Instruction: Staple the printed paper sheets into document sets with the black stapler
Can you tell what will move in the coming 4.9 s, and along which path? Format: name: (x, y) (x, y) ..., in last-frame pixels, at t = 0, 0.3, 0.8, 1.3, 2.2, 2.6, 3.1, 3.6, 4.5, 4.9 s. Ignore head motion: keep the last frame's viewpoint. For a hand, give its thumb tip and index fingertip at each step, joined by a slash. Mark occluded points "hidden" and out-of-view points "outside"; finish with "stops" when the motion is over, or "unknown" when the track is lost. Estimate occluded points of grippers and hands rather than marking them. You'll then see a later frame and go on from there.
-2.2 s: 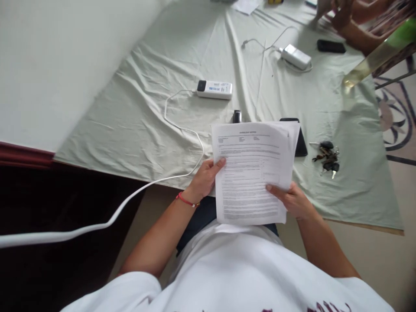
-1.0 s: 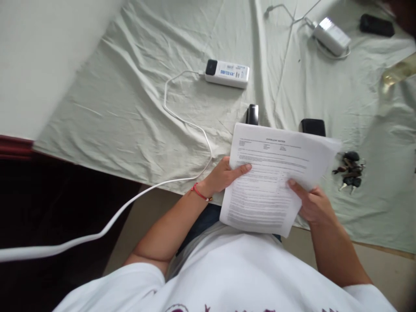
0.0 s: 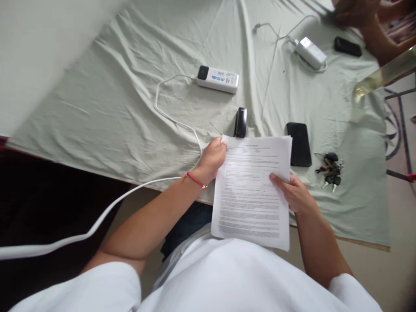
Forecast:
stack of printed paper sheets: (254, 189) (255, 191) (254, 196) (253, 195) (249, 192) (250, 191) (250, 190) (250, 189) (246, 156) (247, 149)
left hand: (226, 142)/(227, 147) (235, 147)/(235, 152) (238, 144)/(237, 156) (235, 153)/(234, 155) (230, 141)/(230, 150) (229, 141)/(230, 151) (232, 142)/(231, 150) (221, 146)/(221, 157) (219, 103)/(219, 112) (233, 111)/(231, 116)
right hand: (269, 175)/(262, 177) (289, 156)/(299, 137) (255, 149)/(247, 145) (249, 143)/(248, 150) (248, 140)/(240, 126) (249, 145)/(234, 133) (248, 145)/(232, 133) (282, 151)/(283, 140) (270, 149)/(269, 148) (271, 147)/(271, 146)

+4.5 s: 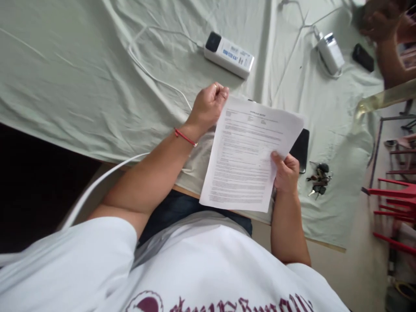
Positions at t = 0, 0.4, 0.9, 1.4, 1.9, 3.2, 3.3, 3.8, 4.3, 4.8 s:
stack of printed paper sheets: (246, 154) (249, 148) (246, 138) (248, 139) (245, 138) stops
left hand: (228, 87)/(226, 99) (243, 102)/(240, 107) (235, 107)/(239, 107) (242, 116)/(241, 110) (239, 116)/(240, 109) (239, 116)/(240, 107) (239, 116)/(240, 107) (239, 116)/(239, 108) (238, 117)/(240, 109) (236, 117)/(239, 108)
right hand: (272, 152)/(270, 150) (274, 150)/(274, 148) (276, 152)/(278, 147) (270, 154)/(277, 154) (273, 152)/(276, 152) (272, 152)/(278, 155) stops

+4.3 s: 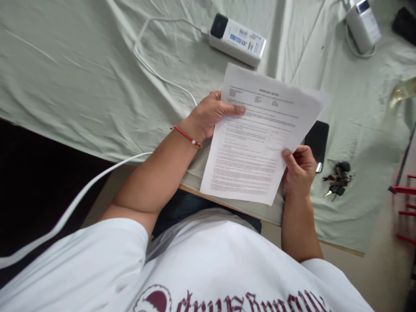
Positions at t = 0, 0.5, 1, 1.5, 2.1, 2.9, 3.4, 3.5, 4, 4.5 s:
stack of printed paper sheets: (254, 137) (253, 136) (252, 136) (252, 137) (258, 135) (261, 132) (284, 126) (286, 125) (287, 127) (284, 128)
left hand: (247, 113)/(249, 103) (244, 112)/(248, 102) (244, 112)/(247, 101) (245, 112)/(248, 102) (246, 113)/(249, 101) (245, 100)/(248, 99) (241, 92)/(247, 93) (242, 92)/(247, 93) (241, 92)/(245, 92) (239, 102)/(242, 96)
right hand: (284, 151)/(291, 153) (284, 151)/(291, 153) (283, 151)/(290, 153) (284, 151)/(291, 153) (290, 149)/(292, 154) (289, 149)/(290, 162) (331, 146)/(327, 172) (335, 147)/(327, 171) (335, 148)/(328, 171) (329, 148)/(325, 170)

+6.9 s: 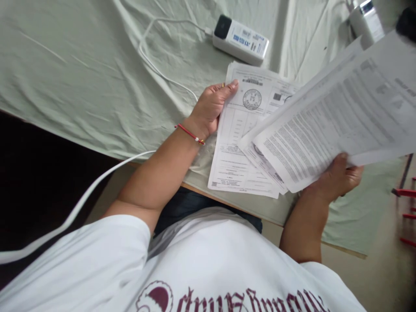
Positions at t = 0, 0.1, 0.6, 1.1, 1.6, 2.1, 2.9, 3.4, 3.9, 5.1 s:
stack of printed paper sheets: (296, 127) (296, 128) (295, 125) (281, 132) (278, 132) (277, 132) (270, 136) (263, 138) (266, 138) (309, 135)
right hand: (338, 155)/(350, 150) (338, 155)/(349, 150) (334, 155)/(343, 151) (308, 150)/(309, 148) (304, 149)/(304, 152) (304, 149)/(303, 152) (310, 148)/(302, 157) (303, 148)/(296, 155) (299, 151)/(312, 134) (291, 180)/(296, 161)

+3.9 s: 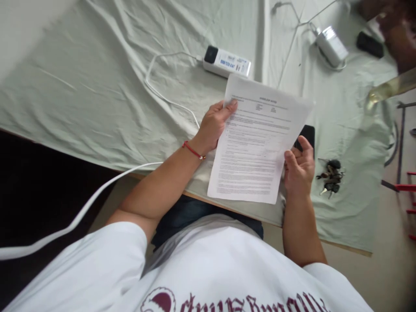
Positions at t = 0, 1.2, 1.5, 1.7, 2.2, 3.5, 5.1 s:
stack of printed paper sheets: (255, 142) (287, 134) (255, 180) (254, 190) (243, 197) (245, 200) (248, 191)
left hand: (237, 99)/(243, 108) (239, 179)/(237, 166) (229, 192)/(235, 178) (221, 181)/(232, 181) (217, 177)/(231, 175) (241, 171)/(245, 174) unknown
right hand: (285, 151)/(297, 136) (280, 176)/(283, 160) (280, 191)/(270, 181) (277, 199)/(266, 187) (271, 200)/(269, 184) (257, 145)/(247, 133) (257, 132)/(252, 137)

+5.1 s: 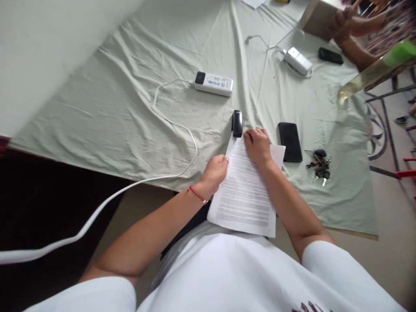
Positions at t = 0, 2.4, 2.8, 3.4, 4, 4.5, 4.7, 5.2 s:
right hand: (246, 133)/(243, 138) (246, 146)/(230, 132) (280, 137)/(297, 123) (279, 146)/(296, 139) (280, 150)/(295, 143) (285, 158)/(287, 151) (279, 159)/(282, 148) (305, 154)/(303, 153)

